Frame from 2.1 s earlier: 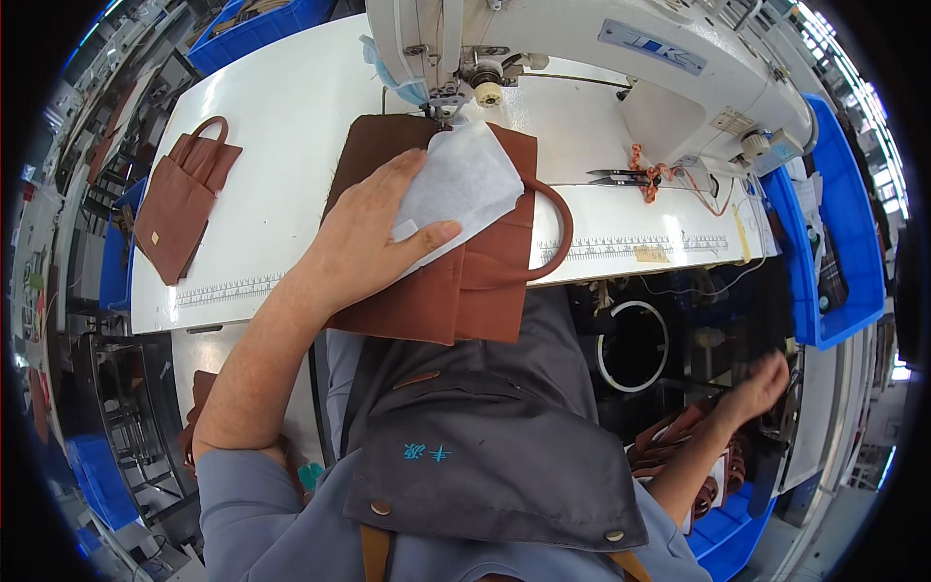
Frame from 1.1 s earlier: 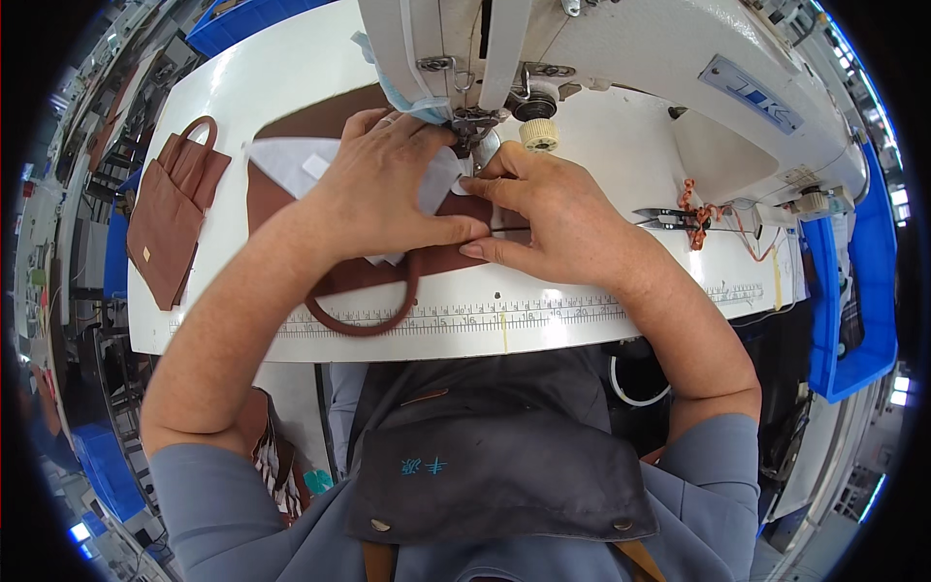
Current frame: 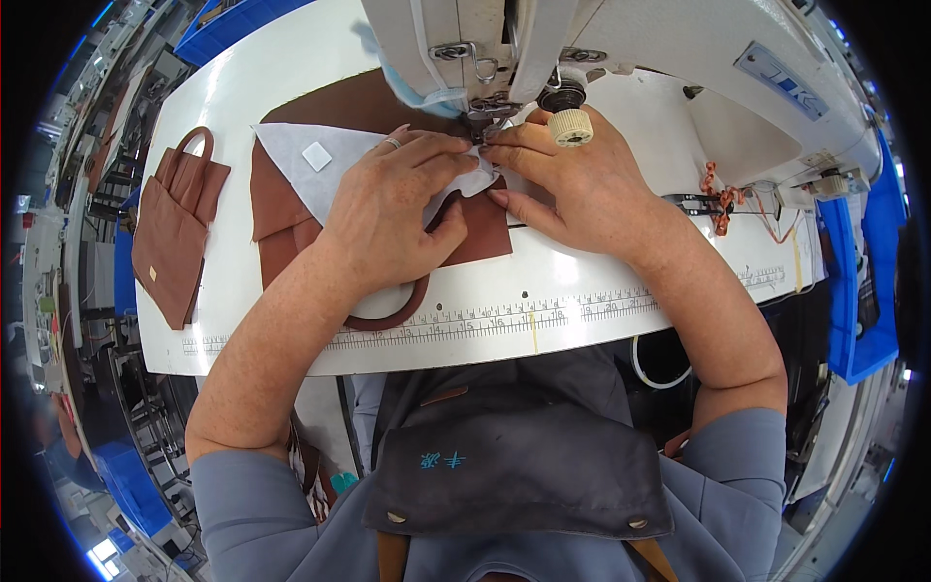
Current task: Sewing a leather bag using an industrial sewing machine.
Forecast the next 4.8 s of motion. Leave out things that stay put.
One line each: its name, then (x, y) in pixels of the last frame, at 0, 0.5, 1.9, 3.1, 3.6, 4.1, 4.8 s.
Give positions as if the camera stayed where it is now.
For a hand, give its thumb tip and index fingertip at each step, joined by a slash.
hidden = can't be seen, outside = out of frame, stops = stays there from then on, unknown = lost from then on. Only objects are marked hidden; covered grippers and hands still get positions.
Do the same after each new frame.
brown leather bag panel with handle and white lining: (371, 189) (369, 180) (365, 155) (360, 157) (407, 316) (368, 277) (371, 313)
left hand: (444, 206)/(467, 163) (461, 165)/(467, 146) (455, 152)/(462, 144) (453, 149)/(455, 138) (382, 198)/(365, 203) (232, 262)/(234, 237) (357, 330)/(365, 308)
right hand: (506, 199)/(502, 158) (498, 186)/(497, 160) (579, 86)/(553, 112) (554, 101)/(539, 144) (535, 127)/(541, 140) (471, 220)/(449, 196) (490, 206)/(461, 184)

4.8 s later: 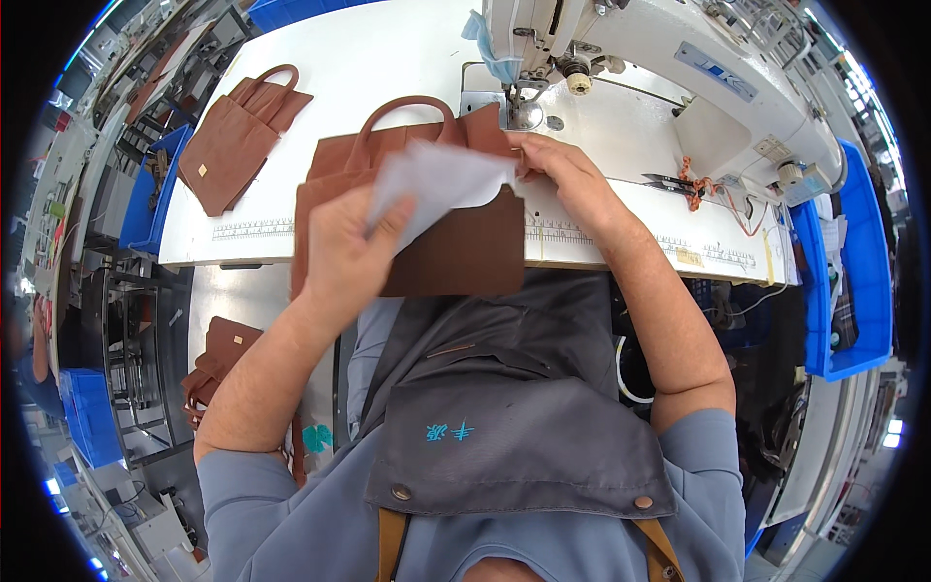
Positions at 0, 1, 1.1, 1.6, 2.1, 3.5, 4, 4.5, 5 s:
brown leather bag panel with handle and white lining: (415, 211) (438, 237) (448, 246) (463, 274) (471, 293) (379, 295) (377, 301) (394, 293) (423, 291)
left hand: (408, 206)/(414, 200) (498, 175)/(508, 157) (504, 182)/(512, 164) (488, 209)/(468, 195) (457, 250)/(443, 245) (345, 236)/(316, 242) (328, 244)/(326, 234) (337, 256)/(335, 241) (380, 244)/(380, 238)
right hand: (520, 150)/(498, 141) (531, 190)/(529, 179) (539, 193)/(533, 186) (515, 212)/(519, 212) (508, 256)/(518, 251) (360, 248)/(383, 246) (349, 254)/(375, 255) (381, 242)/(403, 232) (424, 237)/(445, 235)

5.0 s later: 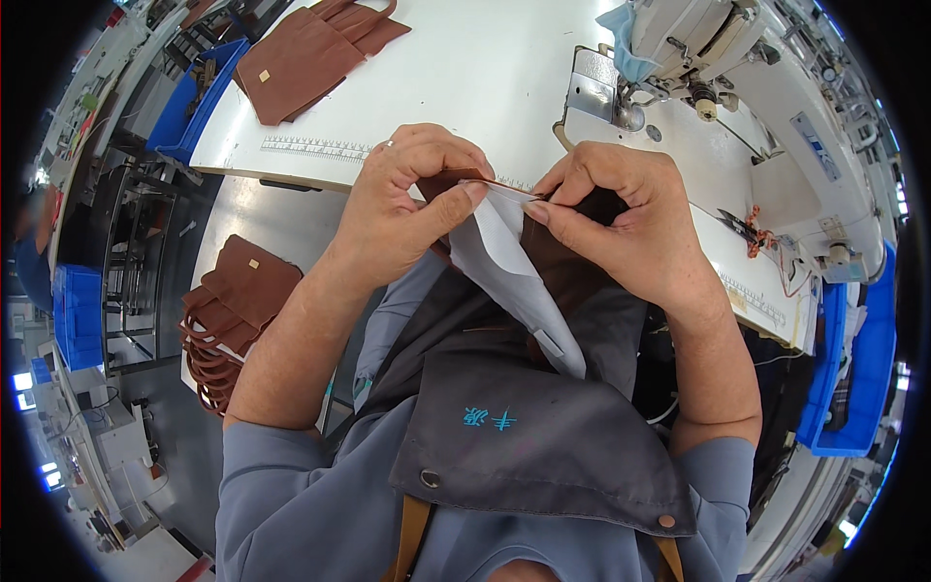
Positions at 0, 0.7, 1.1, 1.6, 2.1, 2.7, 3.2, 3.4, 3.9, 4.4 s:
brown leather bag panel with handle and white lining: (516, 262) (498, 180) (508, 175) (521, 154) (518, 139) (521, 138) (523, 131) (534, 127) (529, 104) (531, 79)
left hand: (478, 199)/(478, 193) (578, 142)/(583, 140) (593, 134)/(596, 123) (593, 102)/(601, 86) (596, 98)/(620, 88) (602, 99)/(628, 89) (603, 91)/(623, 84) (587, 75)/(589, 72) (596, 153)/(610, 121) (585, 120)/(606, 99)
right hand: (540, 207)/(561, 211) (589, 186)/(590, 173) (601, 194)/(597, 169) (612, 161)/(608, 140) (610, 154)/(608, 135) (611, 156)/(611, 134) (612, 154)/(613, 131) (619, 160)/(624, 138) (618, 148)/(625, 127) (624, 147)/(632, 126)

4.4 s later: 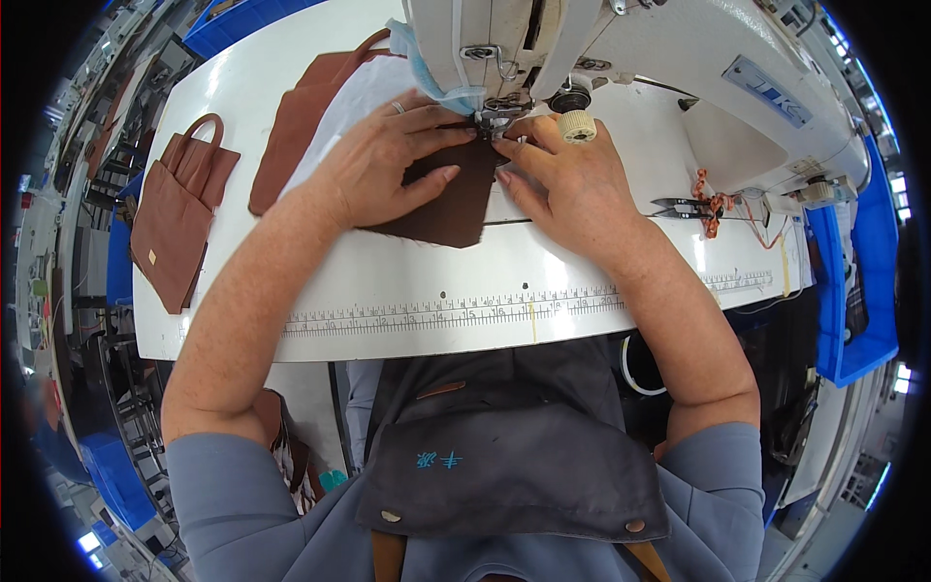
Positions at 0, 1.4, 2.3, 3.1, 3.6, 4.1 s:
brown leather bag panel with handle and white lining: (371, 145) (356, 216) (301, 412) (213, 426) (206, 453) (206, 453)
left hand: (446, 167)/(463, 126) (416, 257)/(360, 179) (272, 336)/(252, 294) (199, 446)/(196, 439) (165, 369)/(161, 359) (267, 171)/(238, 145)
right hand: (504, 178)/(506, 144) (514, 167)/(509, 142) (542, 142)/(529, 130) (560, 137)/(541, 123) (547, 157)/(528, 140) (541, 163)/(525, 149)

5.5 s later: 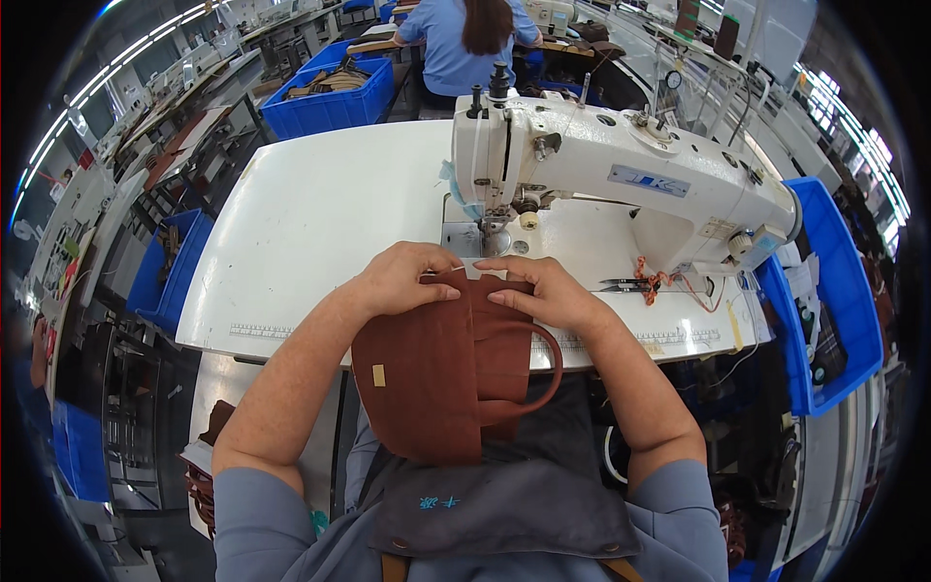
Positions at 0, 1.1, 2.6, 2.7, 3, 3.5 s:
brown leather bag panel with handle and white lining: (444, 364) (463, 391) (467, 373) (466, 371) (470, 370) (455, 362)
left hand: (453, 292)/(434, 279) (467, 359)/(459, 343) (467, 363)/(448, 355) (468, 361)/(448, 353) (478, 360)/(451, 353) (475, 335)/(454, 308)
right hand: (493, 301)/(479, 267) (507, 370)/(507, 357) (512, 358)/(510, 353) (513, 357)/(512, 353) (518, 356)/(527, 359) (507, 330)/(514, 329)

